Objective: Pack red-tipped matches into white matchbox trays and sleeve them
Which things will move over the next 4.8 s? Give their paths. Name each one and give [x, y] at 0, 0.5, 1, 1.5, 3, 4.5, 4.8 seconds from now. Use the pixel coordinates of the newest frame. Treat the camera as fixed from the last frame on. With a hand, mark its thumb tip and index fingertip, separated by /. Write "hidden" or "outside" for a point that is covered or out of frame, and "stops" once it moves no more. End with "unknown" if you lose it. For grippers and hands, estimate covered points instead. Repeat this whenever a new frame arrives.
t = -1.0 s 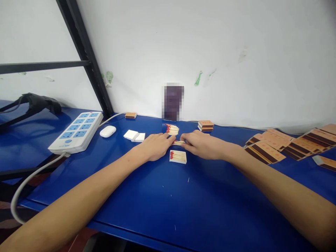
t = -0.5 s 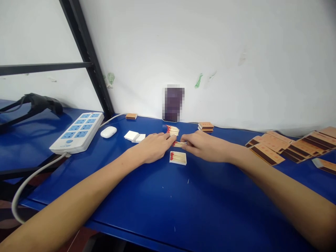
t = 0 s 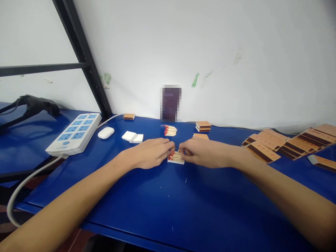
left hand: [170, 154]/[168, 157] [172, 155]/[167, 158] [162, 155]/[160, 159] [167, 146]/[159, 152] [174, 162]/[175, 157] [175, 162]/[175, 157] [171, 144]/[175, 142]
right hand: [183, 157]/[191, 162] [178, 157]/[183, 160] [185, 158]/[188, 160] [181, 157]/[186, 161] [180, 156]/[183, 161] [180, 154]/[183, 156] [181, 139]/[177, 139]

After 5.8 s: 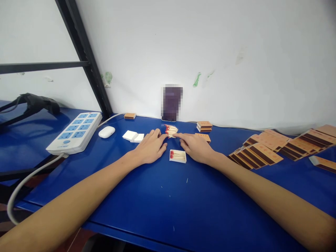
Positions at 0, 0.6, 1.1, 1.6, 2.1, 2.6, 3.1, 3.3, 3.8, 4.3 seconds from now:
right hand: [181, 141]/[173, 135] [179, 141]/[176, 140] [179, 141]/[176, 143] [178, 141]/[174, 137] stops

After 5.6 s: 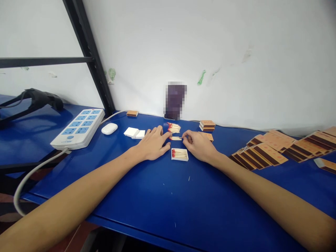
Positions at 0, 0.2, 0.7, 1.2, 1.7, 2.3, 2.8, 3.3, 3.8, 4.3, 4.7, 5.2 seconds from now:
small bunch of red-tipped matches: [176, 139] [176, 138] [175, 140] [176, 143] [176, 143] [175, 143] [176, 142] [179, 150] stops
orange matchbox sleeve: [207, 137] [207, 137] [207, 137] [207, 137] [207, 137] [207, 137] [207, 137] [207, 137] [207, 137] [207, 137] [204, 138] [201, 139]
left hand: [171, 143]/[171, 136] [171, 143]/[171, 137] [172, 143]/[173, 138] [175, 142]/[171, 143] [174, 142]/[171, 142] [171, 142]/[169, 143] [171, 143]/[171, 143] [176, 155]/[174, 151] [176, 160]/[174, 153] [180, 158]/[175, 150] [178, 150]/[180, 147] [178, 150]/[181, 150]
right hand: [185, 138]/[183, 140] [184, 140]/[181, 141] [180, 140]/[177, 138] [179, 141]/[179, 144] [179, 142]/[181, 144] [178, 142]/[179, 145] [179, 142]/[183, 147] [184, 153]/[186, 156] [184, 152]/[186, 158] [182, 151]/[186, 158] [188, 152]/[187, 156] [186, 146]/[186, 148]

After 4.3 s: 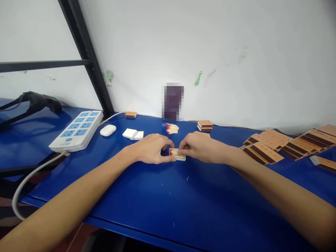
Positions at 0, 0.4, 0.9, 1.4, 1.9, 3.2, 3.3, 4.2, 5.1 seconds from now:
white matchbox tray with matches: [177, 155] [178, 155] [177, 155] [174, 147] [173, 148] hidden hidden hidden hidden
orange matchbox sleeve: [205, 134] [202, 136] [199, 139] [196, 141] [185, 146] [202, 171] [212, 169] [233, 162] [233, 162]
empty white matchbox tray: [138, 135] [138, 135] [138, 135] [138, 135] [138, 135] [138, 135] [138, 135] [138, 135] [149, 142]
empty white matchbox tray: [129, 133] [129, 133] [129, 133] [129, 133] [129, 133] [129, 133] [129, 133] [129, 132] [141, 141]
left hand: [177, 159]/[173, 151] [176, 150]/[178, 148] [176, 151]/[179, 150] [174, 152]/[169, 147] [173, 153]/[173, 149] [162, 147]/[167, 141] [156, 148]/[160, 145] [134, 135]/[137, 127] [147, 146]/[153, 137]
right hand: [180, 151]/[184, 158] [185, 153]/[185, 156] [184, 147]/[184, 148] [198, 144]/[190, 141] [187, 151]/[177, 141] [204, 172]/[199, 172] [217, 172]/[210, 171] [260, 158]/[261, 145] [245, 177]/[242, 173]

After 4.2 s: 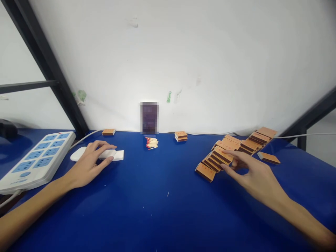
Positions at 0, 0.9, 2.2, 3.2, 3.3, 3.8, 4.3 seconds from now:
empty white matchbox tray: [118, 155] [130, 161] [154, 168] [154, 181] stops
empty white matchbox tray: [107, 154] [120, 162] [131, 157] [133, 156] [134, 157] [131, 156] [129, 155]
pile of red-tipped matches: [152, 143] [152, 143] [152, 143] [152, 143] [152, 143] [150, 146] [154, 152]
left hand: [112, 158]/[116, 148] [126, 167]/[133, 157] [130, 162]/[133, 151] [139, 154]/[139, 156] [140, 156]/[141, 157] [135, 160]/[142, 159] [143, 164]/[152, 161]
right hand: [223, 164]/[223, 153] [215, 184]/[212, 181] [158, 150]/[155, 148] [157, 176]/[155, 167] [157, 156]/[154, 151] [150, 144]/[145, 141] [158, 151]/[149, 142]

